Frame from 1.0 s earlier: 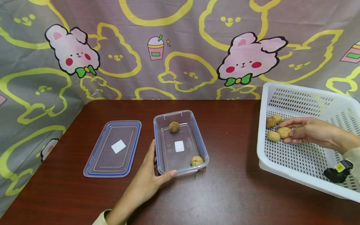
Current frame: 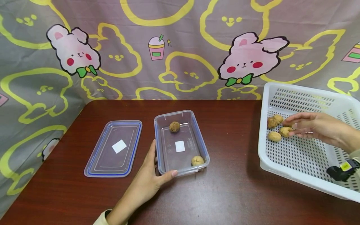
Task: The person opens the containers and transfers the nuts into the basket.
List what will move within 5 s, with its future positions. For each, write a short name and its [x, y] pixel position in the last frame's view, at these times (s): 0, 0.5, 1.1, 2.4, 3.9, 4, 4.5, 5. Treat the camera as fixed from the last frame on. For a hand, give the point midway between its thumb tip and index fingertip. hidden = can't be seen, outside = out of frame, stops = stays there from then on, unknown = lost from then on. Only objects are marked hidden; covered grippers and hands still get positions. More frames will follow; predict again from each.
dark brown walnut: [175, 127] [175, 127] [175, 127] [175, 127] [174, 127] [174, 127] [168, 131] [166, 137]
right hand: [288, 122] [291, 109] [276, 104] [201, 117] [170, 123] [170, 124] [168, 131] [167, 134]

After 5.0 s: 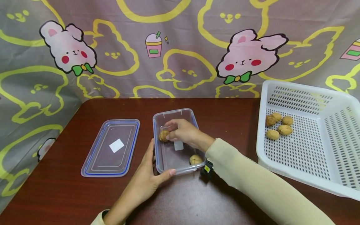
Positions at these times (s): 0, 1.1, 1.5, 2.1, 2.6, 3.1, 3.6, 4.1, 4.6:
dark brown walnut: [164, 136] [163, 137] [163, 135] [171, 125] [198, 119] [250, 113] [292, 104] [297, 110] [305, 115]
right hand: [165, 133] [161, 136] [162, 135] [169, 125] [198, 118] [251, 110] [294, 100] [300, 104] [306, 110]

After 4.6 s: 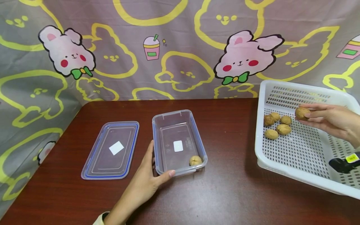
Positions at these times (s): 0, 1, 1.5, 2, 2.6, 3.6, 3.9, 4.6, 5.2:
dark brown walnut: [303, 114] [297, 122] stops
right hand: [304, 109] [299, 119] unknown

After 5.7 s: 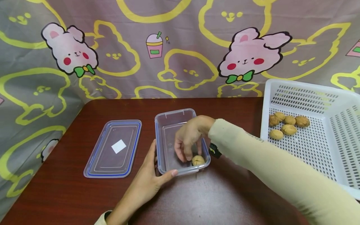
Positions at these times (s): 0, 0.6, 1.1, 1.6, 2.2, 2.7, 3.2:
pale cracked walnut: [198, 161] [191, 163] [186, 163] [185, 158] [195, 143] [226, 130] [273, 119]
right hand: [187, 161] [186, 164] [185, 166] [183, 160] [194, 145] [225, 131] [270, 117]

